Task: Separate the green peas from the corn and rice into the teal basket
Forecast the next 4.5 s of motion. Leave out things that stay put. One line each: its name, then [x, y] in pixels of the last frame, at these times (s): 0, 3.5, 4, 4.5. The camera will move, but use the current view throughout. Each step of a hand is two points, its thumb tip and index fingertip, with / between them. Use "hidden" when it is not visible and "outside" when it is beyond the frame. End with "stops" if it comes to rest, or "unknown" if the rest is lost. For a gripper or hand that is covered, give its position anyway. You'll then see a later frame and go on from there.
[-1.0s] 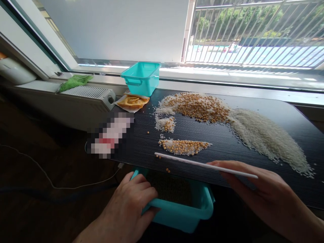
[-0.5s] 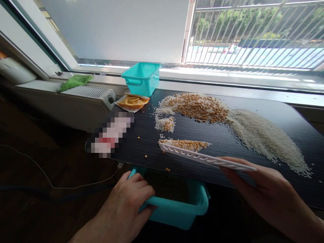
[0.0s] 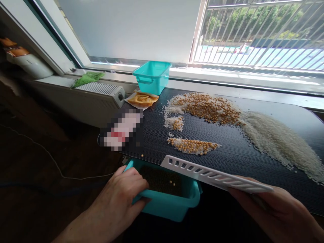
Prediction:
teal basket with green peas: [162, 190] [186, 204] stops
white slotted plastic scraper: [213, 177] [263, 195] hidden hidden
left hand: [143, 193]/[141, 200] [161, 204]/[165, 215] stops
right hand: [230, 185]/[219, 181] [279, 213]/[279, 203] unknown

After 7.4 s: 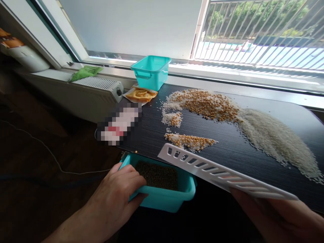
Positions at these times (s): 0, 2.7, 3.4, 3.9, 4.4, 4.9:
teal basket with green peas: [158, 182] [172, 189] [181, 202] [214, 215] [209, 214] [199, 208]
white slotted plastic scraper: [220, 175] [240, 160] [291, 177] outside [309, 186] [281, 209]
left hand: [142, 188]/[140, 195] [149, 190]/[153, 199] [158, 207]/[162, 216] [185, 213]/[191, 220] [181, 212]/[185, 219] [174, 206]/[177, 214]
right hand: [228, 186]/[216, 180] [253, 176]/[243, 174] unknown

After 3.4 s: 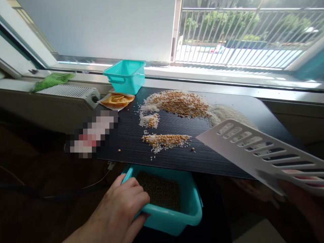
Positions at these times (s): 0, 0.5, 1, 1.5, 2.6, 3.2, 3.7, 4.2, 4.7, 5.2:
teal basket with green peas: [162, 199] [192, 204] [188, 204] [178, 201] [111, 187] [154, 197] [160, 197] stops
white slotted plastic scraper: [246, 158] [271, 162] [255, 162] [237, 186] [164, 144] [213, 152] [209, 156] [206, 155] [215, 164] [218, 180]
left hand: [139, 209]/[143, 217] [166, 209]/[171, 214] [162, 209]/[165, 215] [155, 204]/[158, 212] [89, 205]/[91, 211] [124, 210]/[130, 215] [131, 208]/[137, 211] [133, 203]/[136, 212] [134, 201]/[136, 211] [137, 200]/[137, 209]

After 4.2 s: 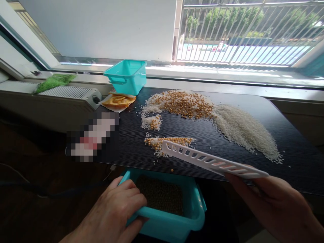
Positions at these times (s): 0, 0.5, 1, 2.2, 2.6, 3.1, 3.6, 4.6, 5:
teal basket with green peas: [163, 202] [163, 202] [163, 203] [168, 204] [170, 204] [170, 205] [169, 203] [166, 201] [163, 201]
white slotted plastic scraper: [212, 161] [222, 171] [225, 188] hidden [239, 167] [240, 173] hidden hidden [225, 176]
left hand: [134, 211]/[137, 220] [135, 208]/[138, 218] [138, 206]/[138, 217] [143, 207]/[146, 216] [145, 205]/[147, 216] [146, 206]/[148, 217] [148, 204]/[146, 217] [145, 205]/[143, 216] [141, 206]/[140, 213]
right hand: [229, 174]/[216, 167] [236, 183]/[226, 175] [242, 200]/[232, 186] unknown

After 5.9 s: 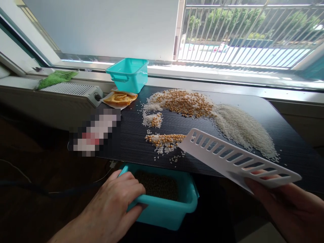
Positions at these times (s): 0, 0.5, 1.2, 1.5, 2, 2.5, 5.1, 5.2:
teal basket with green peas: [159, 194] [162, 194] [162, 195] [162, 195] [159, 195] [158, 195] [166, 196] [166, 197]
white slotted plastic scraper: [234, 160] [226, 155] [227, 162] [215, 157] [212, 163] [205, 164] [231, 158] [232, 159]
left hand: [137, 199]/[138, 207] [140, 199]/[140, 209] [142, 200]/[141, 208] [141, 199]/[141, 207] [138, 200]/[136, 209] [135, 199]/[134, 207] [144, 199]/[145, 207] [143, 200]/[145, 207]
right hand: [249, 182]/[242, 175] [236, 167]/[230, 166] [244, 179]/[235, 177] [235, 173]/[224, 170] [227, 174]/[217, 171] [222, 174]/[210, 171] [244, 177]/[235, 173] [245, 178]/[238, 173]

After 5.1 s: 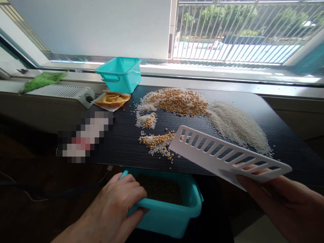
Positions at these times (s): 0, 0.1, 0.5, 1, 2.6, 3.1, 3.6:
white slotted plastic scraper: [225, 157] [226, 157] [221, 157] [215, 156] [220, 154] [214, 158] [207, 165]

